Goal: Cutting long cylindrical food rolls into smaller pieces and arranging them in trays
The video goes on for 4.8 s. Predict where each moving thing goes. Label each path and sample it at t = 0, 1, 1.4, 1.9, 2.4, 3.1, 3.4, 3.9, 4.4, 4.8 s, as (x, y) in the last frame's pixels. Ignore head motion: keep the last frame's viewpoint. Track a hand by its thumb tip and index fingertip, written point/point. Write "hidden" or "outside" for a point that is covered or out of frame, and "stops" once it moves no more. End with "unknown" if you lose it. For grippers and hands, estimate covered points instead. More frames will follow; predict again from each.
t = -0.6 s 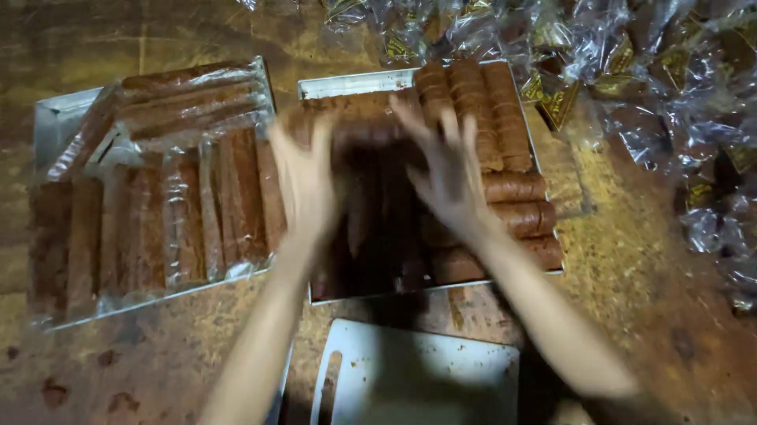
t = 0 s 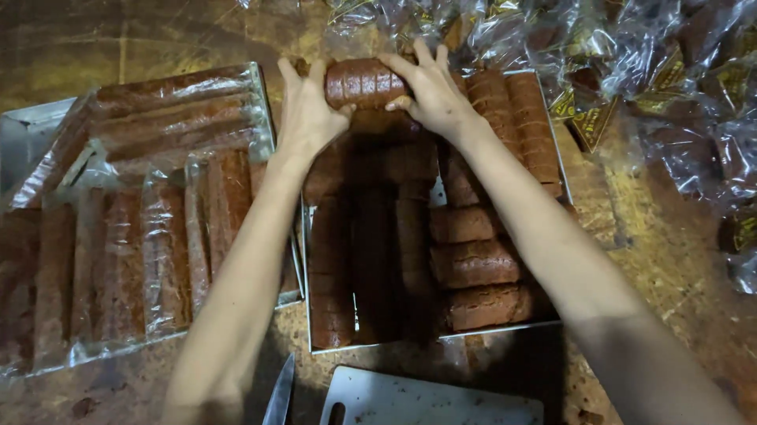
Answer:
sliced brown cake roll: (364, 84) (360, 104) (362, 106) (371, 114) (359, 117) (356, 125) (380, 116) (359, 115) (356, 118) (364, 121)
left hand: (346, 113)/(331, 63) (318, 114)/(313, 105) (346, 133)/(325, 111) (398, 111)/(383, 74) (433, 109)/(423, 47) (419, 109)/(421, 103) (374, 75)/(371, 58) (341, 105)/(338, 104) (337, 103)/(328, 100) (359, 110)/(350, 105)
right hand: (395, 101)/(377, 56) (391, 100)/(363, 85) (376, 106)/(375, 101) (403, 393)/(387, 291) (373, 375)/(382, 328) (386, 407)/(381, 340) (441, 105)/(436, 81) (369, 112)/(373, 102) (371, 112)/(371, 104) (376, 110)/(372, 110)

